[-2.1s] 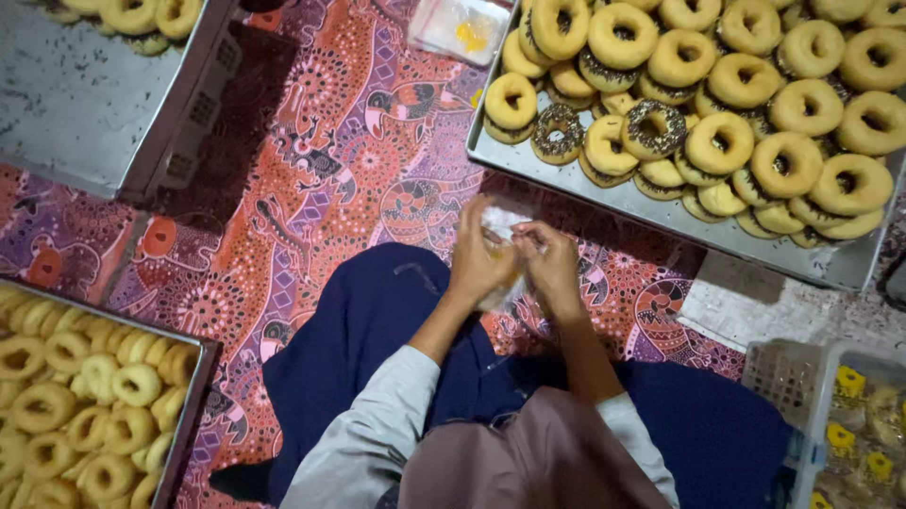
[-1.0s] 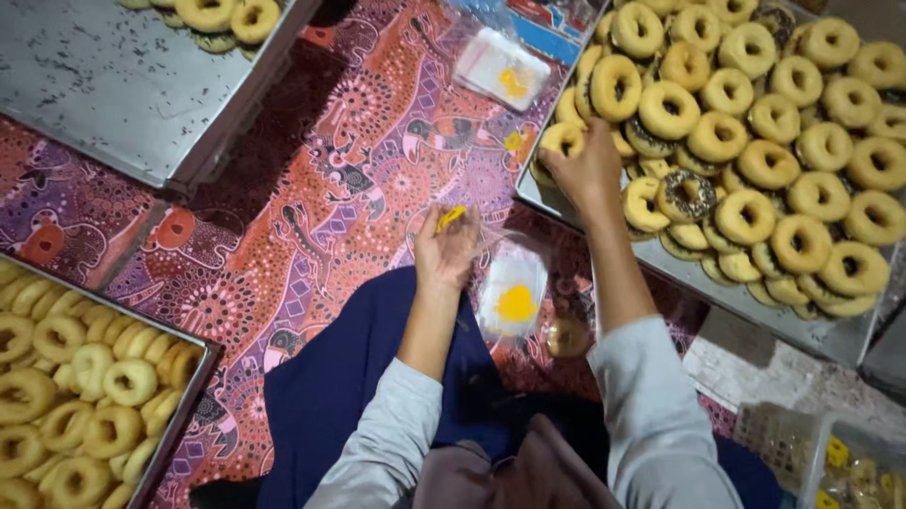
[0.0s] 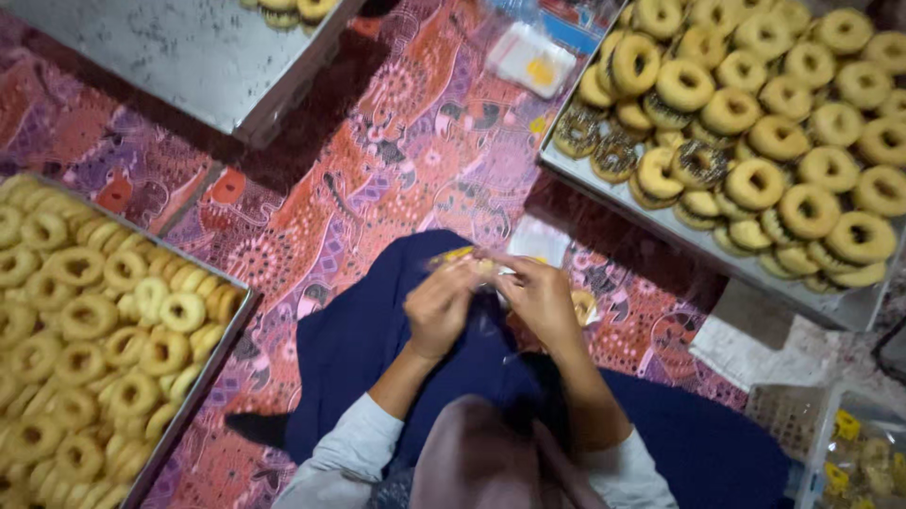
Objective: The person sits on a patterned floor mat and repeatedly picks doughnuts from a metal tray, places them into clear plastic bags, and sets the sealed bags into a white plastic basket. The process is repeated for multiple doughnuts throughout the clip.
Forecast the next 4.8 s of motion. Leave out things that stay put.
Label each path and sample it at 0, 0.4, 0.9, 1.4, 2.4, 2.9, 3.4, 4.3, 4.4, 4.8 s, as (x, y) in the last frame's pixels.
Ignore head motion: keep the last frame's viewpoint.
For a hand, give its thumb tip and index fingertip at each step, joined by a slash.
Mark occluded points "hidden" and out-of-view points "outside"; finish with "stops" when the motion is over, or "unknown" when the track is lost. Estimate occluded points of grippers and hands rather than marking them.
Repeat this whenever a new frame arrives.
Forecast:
chocolate sprinkle doughnut: (481, 269) (449, 316) (453, 301) (448, 328) (598, 279) (596, 276) outside outside hidden hidden
clear bag with yellow logo: (467, 263) (449, 311) (454, 293) (448, 323) (597, 278) (598, 277) outside outside hidden hidden
doughnut in clear wrapper: (580, 307) (580, 307) (580, 307) (580, 307) (599, 295) (608, 290) outside outside hidden hidden
left hand: (472, 278)/(473, 264) (442, 283)/(445, 272) (433, 282)/(436, 269) (425, 299)/(433, 298) (570, 282)/(562, 283) (595, 278)/(600, 280) outside (663, 412)/(680, 400) (657, 410)/(672, 398) (627, 380)/(645, 371)
right hand: (494, 280)/(497, 260) (460, 305)/(451, 286) (489, 297)/(492, 263) (468, 302)/(457, 296) (615, 270)/(605, 268) (638, 280)/(641, 269) (810, 499)/(774, 457) outside outside outside

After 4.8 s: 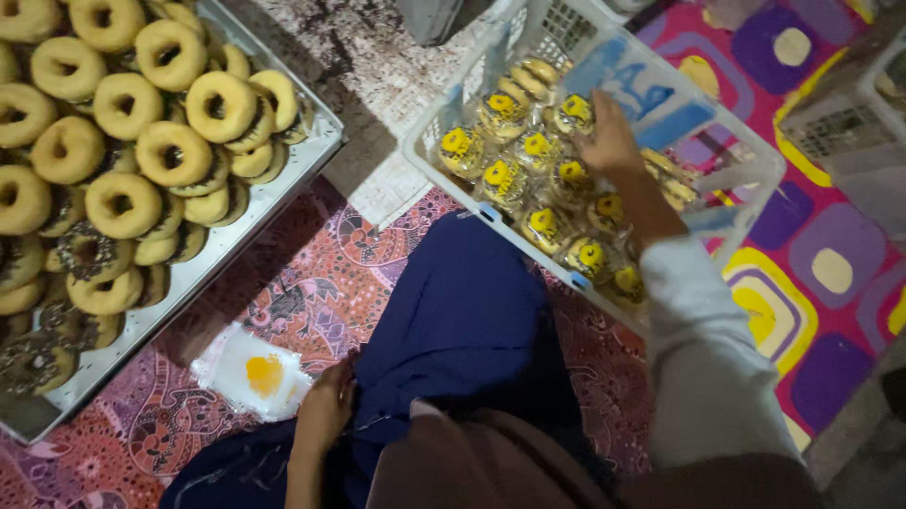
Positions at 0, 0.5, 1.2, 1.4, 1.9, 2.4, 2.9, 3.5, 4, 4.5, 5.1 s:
chocolate sprinkle doughnut: (93, 252) (93, 252) (93, 252) (93, 252) (93, 252) (93, 252) (96, 264) (79, 445) outside outside outside
clear bag with yellow logo: hidden hidden (221, 390) (179, 420) (122, 475) (88, 469) (112, 457) (41, 472) outside outside outside
left hand: (352, 382)/(351, 355) (261, 398)/(266, 400) (212, 383)/(211, 381) (167, 434)/(138, 431) (107, 488)/(93, 487) (104, 486)/(58, 498) (77, 488)/(82, 466) (39, 505)/(57, 446) outside outside outside
right hand: (571, 139)/(594, 94) (486, 144)/(505, 86) (229, 361)/(204, 328) (185, 390)/(176, 385) (192, 386)/(187, 356) (147, 478)/(100, 480) (99, 313)/(81, 256) (55, 492)/(1, 470) outside outside outside

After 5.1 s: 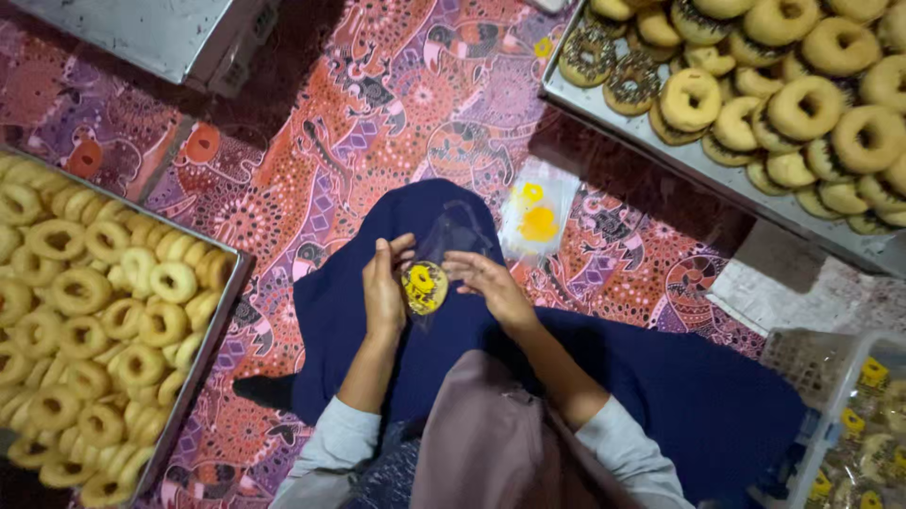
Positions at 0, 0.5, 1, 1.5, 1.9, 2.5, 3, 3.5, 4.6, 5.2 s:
chocolate sprinkle doughnut: (423, 287) (441, 303) (440, 262) (452, 231) (470, 231) (597, 261) stops
clear bag with yellow logo: (426, 280) (439, 295) (431, 258) (450, 232) (469, 229) (597, 261) stops
chocolate sprinkle doughnut: (691, 99) (691, 99) (691, 99) (691, 99) (691, 99) (691, 99) (691, 99) (691, 99) (716, 87) (573, 206)
clear bag with yellow logo: hidden hidden hidden hidden hidden (531, 183) (560, 186) (582, 209) (528, 129) (549, 155)
left hand: (390, 239)/(411, 233) (423, 261)/(426, 264) (406, 238)/(411, 245) (412, 211)/(416, 219) (454, 239)/(451, 239) (540, 133)/(535, 126) (562, 145)/(565, 143) (592, 194)/(593, 186) (531, 128)/(516, 87) (515, 132)/(551, 109)
right hand: (462, 275)/(449, 258) (459, 261)/(455, 262) (485, 250)/(474, 240) (481, 234)/(485, 230) (524, 241)/(514, 238) (693, 232)/(701, 231) (627, 205)/(646, 171) (620, 228)/(616, 201) (682, 97)/(731, 78) (571, 226)/(602, 179)

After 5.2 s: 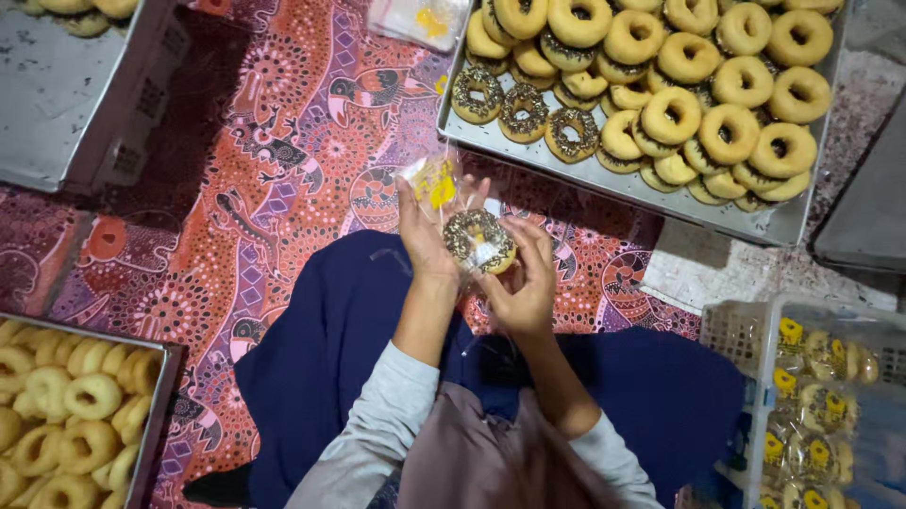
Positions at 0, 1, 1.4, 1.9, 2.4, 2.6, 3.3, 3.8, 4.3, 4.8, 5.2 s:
chocolate sprinkle doughnut: (530, 280) (530, 280) (530, 280) (530, 280) (530, 280) (530, 280) (530, 280) (535, 280) (542, 281) (530, 292) (614, 318)
clear bag with yellow logo: (530, 280) (530, 280) (530, 280) (530, 280) (530, 280) (530, 280) (530, 280) (537, 280) (546, 282) (533, 293) (616, 318)
chocolate sprinkle doughnut: (478, 242) (387, 339) (386, 350) (399, 324) (395, 334) (398, 336) (382, 328) (540, 276) (533, 268) (523, 281) (605, 303)
clear bag with yellow logo: (446, 198) (389, 332) (387, 340) (402, 316) (398, 323) (399, 325) (382, 328) (537, 276) (537, 268) (523, 281) (604, 302)
left hand: (408, 184)/(439, 156) (375, 307)/(375, 301) (370, 304)/(379, 300) (375, 307)/(381, 298) (363, 311)/(382, 301) (374, 314)/(385, 307) (354, 337)/(359, 353) (513, 269)/(500, 264) (534, 267)/(534, 256) (533, 286)/(518, 264) (613, 331)/(619, 295)
right hand: (479, 261)/(495, 214) (400, 313)/(403, 314) (395, 327)/(390, 319) (447, 274)/(448, 259) (417, 314)/(405, 292) (428, 309)/(417, 296) (414, 327)/(420, 331) (540, 271)/(547, 258) (593, 266)/(590, 259) (606, 327)/(612, 310) (653, 357)/(622, 348)

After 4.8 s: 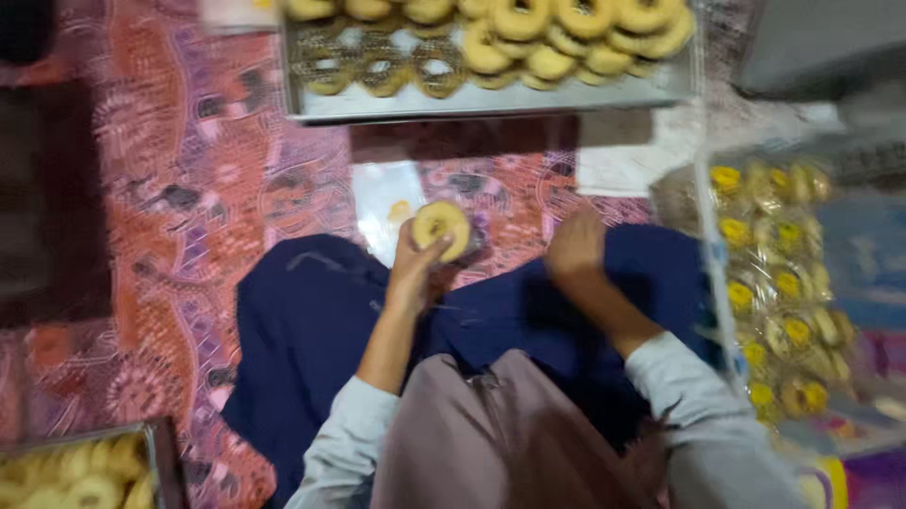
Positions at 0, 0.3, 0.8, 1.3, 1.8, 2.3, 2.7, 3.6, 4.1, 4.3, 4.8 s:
chocolate sprinkle doughnut: (449, 240) (535, 241) (845, 207) (825, 183) (825, 183) (825, 183) (825, 183) (825, 183) (825, 183) hidden hidden
clear bag with yellow logo: (452, 240) (537, 241) (851, 204) (826, 181) (826, 181) (826, 181) (826, 181) (826, 181) (826, 181) hidden hidden
chocolate sprinkle doughnut: (440, 230) (519, 229) (823, 204) (809, 179) (809, 179) (809, 179) (809, 179) (809, 179) (809, 179) hidden hidden
clear bag with yellow logo: (440, 230) (519, 229) (823, 204) (809, 179) (809, 179) (809, 179) (809, 179) (809, 179) (809, 179) hidden hidden
chocolate sprinkle doughnut: (381, 66) (381, 66) (381, 66) (381, 66) (381, 66) (381, 66) (381, 66) (368, 165) (344, 209) (339, 239) (304, 299)
clear bag with yellow logo: hidden hidden hidden (409, 173) (414, 151) (413, 117) (300, 124) (321, 138) (301, 202) (323, 242) (293, 293)
left hand: (449, 233)/(432, 214) (536, 255)/(529, 216) (536, 263)/(556, 225) (393, 159)/(388, 145) (427, 159)/(411, 142) (435, 174)/(416, 153) (296, 124)/(303, 125) (305, 141)/(331, 102) (379, 249)/(327, 212) (347, 261)/(317, 236) (284, 289)/(291, 281)
right hand: (540, 252)/(542, 233) (588, 268)/(561, 267) (849, 189)/(831, 177) (709, 182)/(751, 147) (431, 145)/(427, 138) (446, 170)/(439, 135) (404, 75)/(418, 47) (368, 197)/(364, 136) (377, 222)/(356, 174) (364, 239)/(349, 223) (337, 269)/(346, 259)

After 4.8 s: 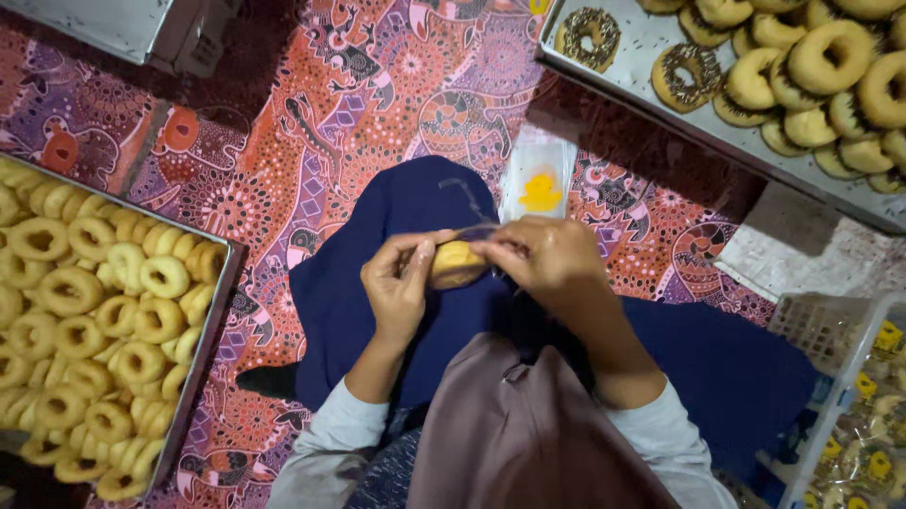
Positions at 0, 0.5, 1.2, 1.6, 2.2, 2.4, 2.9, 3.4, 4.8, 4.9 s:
chocolate sprinkle doughnut: (456, 263) (456, 280) (443, 264) (432, 203) (615, 217) (624, 213) (663, 196) (663, 196) hidden hidden
clear bag with yellow logo: (459, 257) (456, 274) (441, 251) (430, 200) (613, 218) (622, 215) (657, 201) (657, 201) hidden hidden
chocolate sprinkle doughnut: (586, 40) (586, 40) (586, 40) (586, 40) (586, 40) (586, 40) (586, 40) (586, 40) (570, 206) (546, 226)
clear bag with yellow logo: hidden hidden hidden hidden (547, 182) (548, 180) (579, 160) (473, 124) (552, 191) (522, 217)
left hand: (428, 240)/(435, 236) (435, 234)/(442, 227) (384, 228)/(417, 220) (403, 239)/(407, 248) (545, 160)/(545, 145) (552, 167)/(555, 156) (578, 150)/(587, 127) (473, 101)/(466, 94) (563, 247)/(564, 216) (531, 242)/(535, 231)
right hand: (490, 248)/(498, 241) (453, 253)/(441, 230) (463, 250)/(449, 232) (474, 228)/(478, 229) (617, 196)/(624, 186) (591, 154)/(607, 148) (597, 159)/(600, 125) (596, 83)/(610, 28) (578, 226)/(573, 174) (552, 243)/(538, 220)

